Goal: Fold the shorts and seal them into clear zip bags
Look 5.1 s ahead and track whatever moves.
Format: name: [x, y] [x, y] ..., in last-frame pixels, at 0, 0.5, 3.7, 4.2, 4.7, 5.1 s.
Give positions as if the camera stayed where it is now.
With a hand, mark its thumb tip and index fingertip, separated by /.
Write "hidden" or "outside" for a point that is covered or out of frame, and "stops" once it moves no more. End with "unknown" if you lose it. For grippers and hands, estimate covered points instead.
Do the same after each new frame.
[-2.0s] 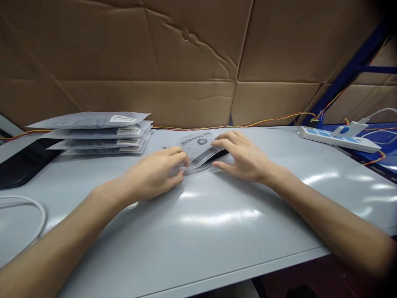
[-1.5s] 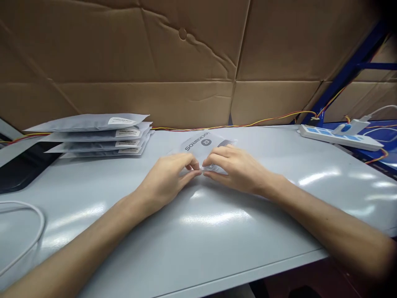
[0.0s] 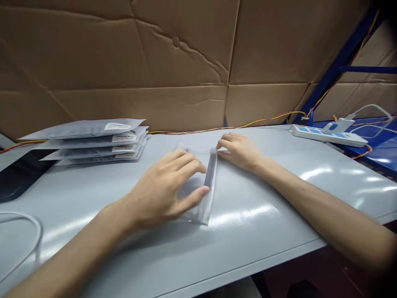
frosted zip bag with logo: [189, 182] [177, 194] [195, 126] [221, 117] stops
stack of filled zip bags: [94, 142] [94, 142] [196, 145] [225, 133] [226, 132] [229, 131]
left hand: [206, 187]/[205, 178] [204, 190]/[203, 161] [175, 122]/[166, 133] unknown
right hand: [219, 152]/[217, 151] [218, 155]/[214, 148] [209, 151]/[224, 110] [239, 129]/[246, 111] [237, 140]/[251, 104] [245, 141]/[256, 107]

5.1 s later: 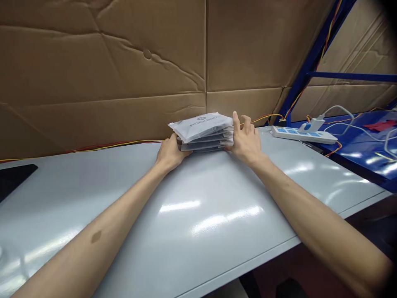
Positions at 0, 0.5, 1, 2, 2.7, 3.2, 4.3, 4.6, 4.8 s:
frosted zip bag with logo: [202, 126] [200, 126] [179, 134] [136, 228] [154, 226] [156, 222] [136, 207] [141, 212] [144, 217]
left hand: [191, 151]/[184, 137] [157, 167]/[155, 155] [135, 163]/[138, 159] [175, 211]/[177, 186] [187, 215]/[191, 185] [189, 212]/[187, 181] [165, 181]/[160, 168] [172, 190]/[170, 171] [178, 194]/[177, 171]
right hand: [226, 147]/[233, 114] [226, 138]/[228, 116] [210, 138]/[209, 140] [188, 171]/[193, 169] [194, 162]/[198, 169] [192, 170]/[198, 178] [185, 201]/[194, 207] [189, 178]/[190, 178] [184, 178]/[189, 180]

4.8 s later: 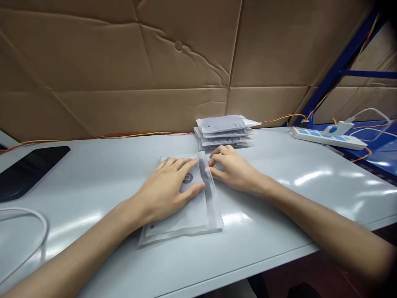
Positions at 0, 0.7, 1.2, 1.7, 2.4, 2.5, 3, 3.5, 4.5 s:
frosted zip bag with logo: [182, 199] [187, 199] [185, 198] [167, 196] [151, 185] [143, 182] stops
black shorts: hidden hidden [227, 171] [226, 173] [224, 173] [222, 175] [229, 169] [221, 172] [202, 172]
left hand: [203, 183]/[199, 162] [207, 183]/[203, 164] [206, 186]/[198, 160] [187, 174]/[183, 162] [190, 172]/[180, 169] [195, 176]/[186, 172] [202, 183]/[205, 176] [198, 174]/[194, 179] [134, 182]/[134, 170]
right hand: [207, 169]/[210, 172] [207, 174]/[211, 178] [233, 160]/[239, 162] [222, 149]/[233, 160] [223, 169]/[228, 176] [220, 170]/[227, 177] [251, 143]/[260, 156] [242, 159]/[246, 162] [245, 156]/[247, 160]

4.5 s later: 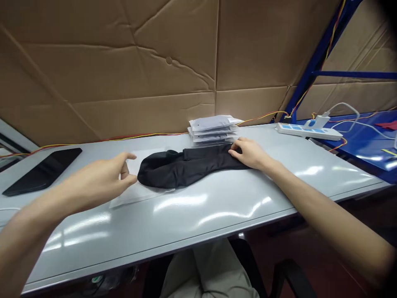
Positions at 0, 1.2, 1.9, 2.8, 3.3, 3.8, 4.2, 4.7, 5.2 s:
black shorts: [194, 166] [197, 163] [195, 162] [202, 171] [202, 172] [201, 173] [202, 179] [198, 188] [198, 189]
left hand: [134, 171]/[135, 163] [168, 165]/[167, 165] [166, 162]/[165, 162] [177, 170]/[173, 158] [177, 190]/[175, 157] [178, 177]/[179, 173] [178, 178]/[174, 181] [179, 172]/[174, 173] [177, 164]/[178, 167]
right hand: [230, 150]/[232, 154] [232, 155]/[231, 156] [233, 152]/[234, 155] [230, 154]/[232, 154] [230, 169]/[227, 156] [227, 163]/[228, 155] [232, 162]/[228, 158] [235, 166]/[231, 164] [235, 158]/[233, 160]

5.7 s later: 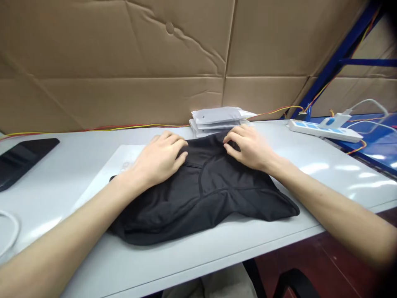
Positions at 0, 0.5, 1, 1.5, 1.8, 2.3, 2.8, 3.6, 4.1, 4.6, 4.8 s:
black shorts: [203, 189] [202, 201] [202, 201] [201, 200] [201, 200] [203, 200] [202, 206] [197, 193] [196, 194] [199, 173] [198, 170]
left hand: [186, 151]/[186, 147] [180, 163]/[185, 153] [179, 164]/[184, 152] [179, 166]/[182, 150] [179, 165]/[183, 150] [176, 151]/[176, 148] [181, 148]/[181, 143] [174, 136]/[173, 137] [182, 154]/[184, 156] [182, 158]/[183, 157] [181, 158]/[182, 157]
right hand: [227, 145]/[224, 144] [227, 151]/[223, 148] [228, 153]/[226, 146] [227, 153]/[227, 146] [228, 152]/[228, 147] [233, 146]/[233, 146] [240, 145]/[234, 143] [244, 137]/[242, 139] [235, 153]/[242, 161] [236, 149]/[236, 154] [235, 151]/[235, 153]

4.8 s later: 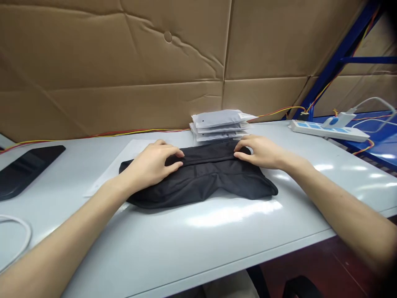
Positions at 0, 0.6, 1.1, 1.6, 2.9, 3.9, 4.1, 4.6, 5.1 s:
black shorts: [198, 174] [197, 174] [194, 176] [192, 170] [191, 170] [188, 170] [190, 168] [217, 165] [218, 161]
left hand: [182, 163]/[183, 161] [181, 161]/[181, 161] [143, 213]/[150, 201] [139, 171]/[136, 177] [163, 168]/[167, 167] unknown
right hand: [235, 154]/[235, 156] [235, 159]/[231, 154] [274, 191]/[266, 184] [259, 154]/[257, 157] [230, 157]/[228, 155] [235, 147]/[238, 142] [235, 149]/[236, 141] [238, 144]/[237, 137] [239, 144]/[234, 135]

